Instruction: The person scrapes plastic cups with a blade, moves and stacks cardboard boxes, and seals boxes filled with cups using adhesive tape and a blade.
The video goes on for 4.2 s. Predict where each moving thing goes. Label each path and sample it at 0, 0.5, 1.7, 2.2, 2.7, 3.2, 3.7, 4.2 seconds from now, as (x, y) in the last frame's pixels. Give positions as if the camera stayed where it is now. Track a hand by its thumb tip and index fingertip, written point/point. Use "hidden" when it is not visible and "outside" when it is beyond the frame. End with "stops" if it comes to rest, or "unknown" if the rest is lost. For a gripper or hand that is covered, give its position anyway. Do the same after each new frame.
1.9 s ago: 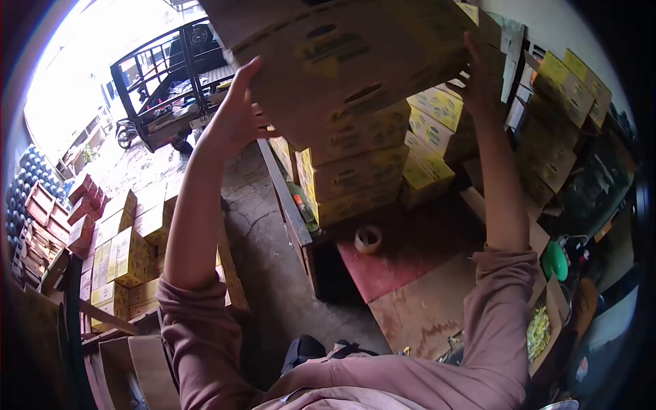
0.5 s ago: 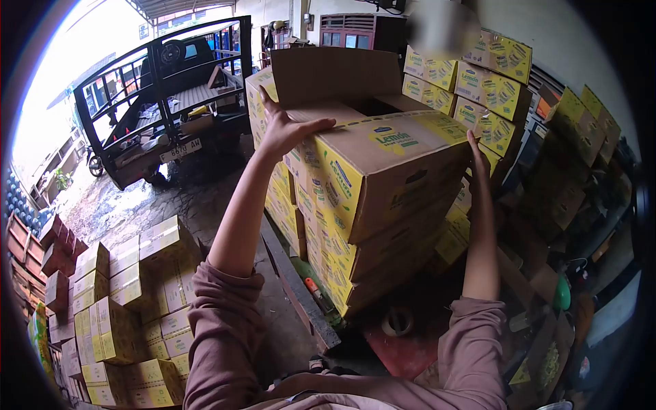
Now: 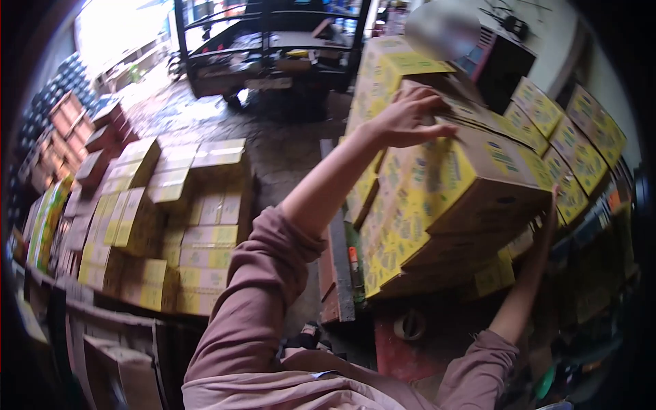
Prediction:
yellow and brown Lemon carton with loose flaps: (472, 169) (480, 155) stops
yellow and brown Lemon carton of cups: (135, 220) (135, 220) (135, 220) (129, 222) (132, 225) (135, 223) (150, 225) (166, 230)
left hand: (448, 129)/(444, 108) (337, 155)/(342, 97) (106, 223)/(116, 220) (122, 240)/(125, 251) (117, 248)/(124, 252) (129, 239)/(134, 241) (136, 249)/(144, 247) (159, 253)/(163, 248)
right hand: (556, 185)/(546, 194) (561, 221)/(575, 221) (166, 194)/(173, 193) (141, 193)/(147, 188) (159, 206)/(160, 208) (137, 192)/(142, 198) (149, 187)/(153, 199) unknown

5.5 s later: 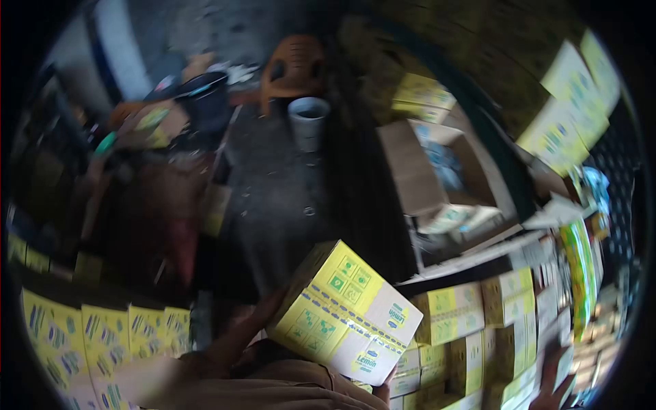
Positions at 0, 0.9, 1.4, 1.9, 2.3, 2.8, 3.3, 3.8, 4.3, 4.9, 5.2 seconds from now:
yellow and brown Lemon carton of cups: (346, 313) (219, 186) (161, 193) (160, 195) (166, 190) (160, 186) stops
left hand: (284, 290)/(289, 296) (177, 232)/(191, 228) (171, 238)/(172, 227) (199, 191)/(196, 187) (195, 185)/(193, 183) (178, 188)/(178, 186) (163, 187)/(167, 186) (172, 232)/(172, 237) (163, 265)/(155, 273) (183, 280)/(184, 297) (193, 283)/(196, 303)

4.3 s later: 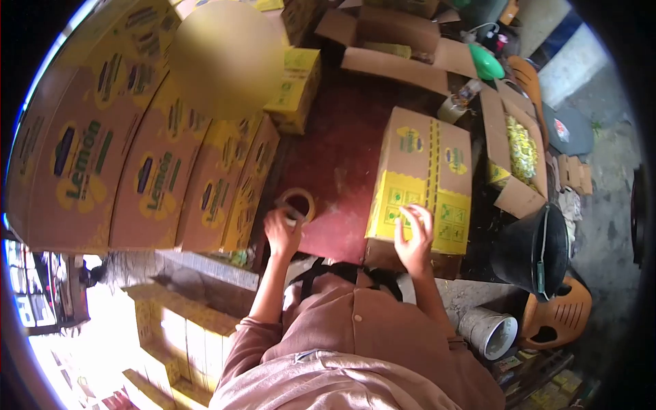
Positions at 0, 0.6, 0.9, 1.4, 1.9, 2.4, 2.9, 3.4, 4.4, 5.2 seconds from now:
flat silver cutter blade: (293, 210) (293, 210) (293, 205) (293, 196) (445, 188) (442, 126) (436, 127) (435, 127) (437, 162) (435, 201)
left hand: (298, 219)/(285, 210) (289, 237)/(273, 233) (277, 262)/(258, 258) (279, 254)/(264, 244) (414, 230)/(412, 199) (417, 243)/(421, 204) (415, 244)/(420, 205) stops
right hand: (401, 220)/(405, 209) (311, 217)/(312, 211) (289, 204)/(293, 203) (294, 203)/(296, 192) (442, 187)/(451, 175) (440, 134)/(442, 123) (437, 134)/(437, 124) (436, 132)/(436, 123) (436, 167)/(437, 155) (433, 208)/(435, 197)

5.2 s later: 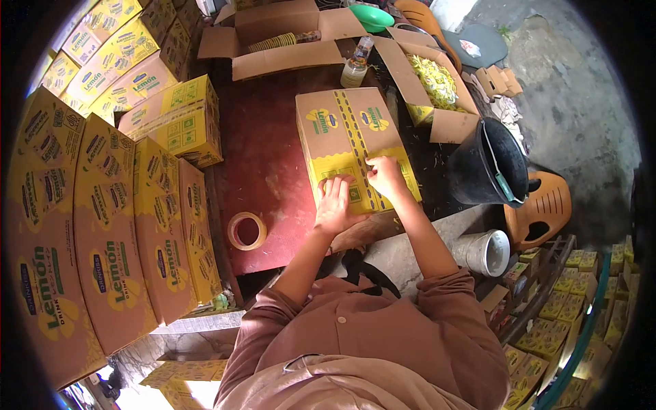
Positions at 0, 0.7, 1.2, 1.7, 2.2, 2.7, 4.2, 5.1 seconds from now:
flat silver cutter blade: (369, 166) (383, 212) (407, 226) (389, 228) (381, 230) (378, 229) (426, 217) (371, 149)
left hand: (367, 217)/(353, 177) (367, 215)/(355, 179) (365, 213)/(363, 173) (363, 207)/(354, 166) (360, 214)/(371, 182) (360, 214)/(373, 187) (375, 210)/(383, 200) (293, 221)/(282, 187)
right hand: (371, 173)/(368, 161) (388, 220)/(384, 209) (411, 239)/(409, 225) (390, 224)/(398, 219) (382, 229)/(391, 223) (378, 228)/(388, 222) (427, 217)/(441, 210) (371, 152)/(376, 137)

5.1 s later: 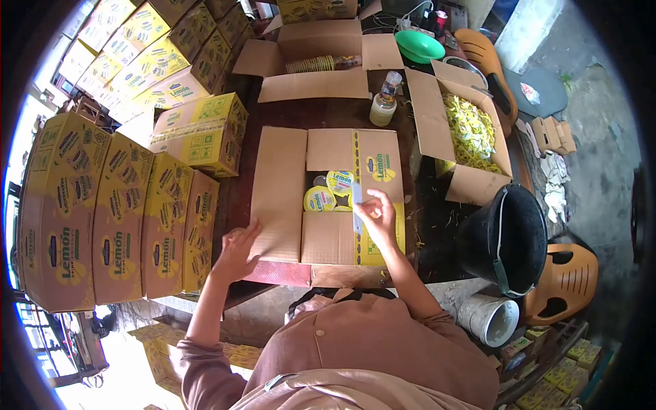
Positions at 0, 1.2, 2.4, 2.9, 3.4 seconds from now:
flat silver cutter blade: (358, 204) (359, 123) (454, 176) (444, 180) (435, 153)
left hand: (264, 255)/(260, 223) (364, 178)/(353, 176) (443, 238)/(442, 200) (426, 232)/(428, 204) (417, 232)/(419, 209)
right hand: (355, 207)/(367, 192) (367, 125)/(364, 121) (453, 176)/(453, 174) (445, 178)/(445, 174) (436, 148)/(434, 149)

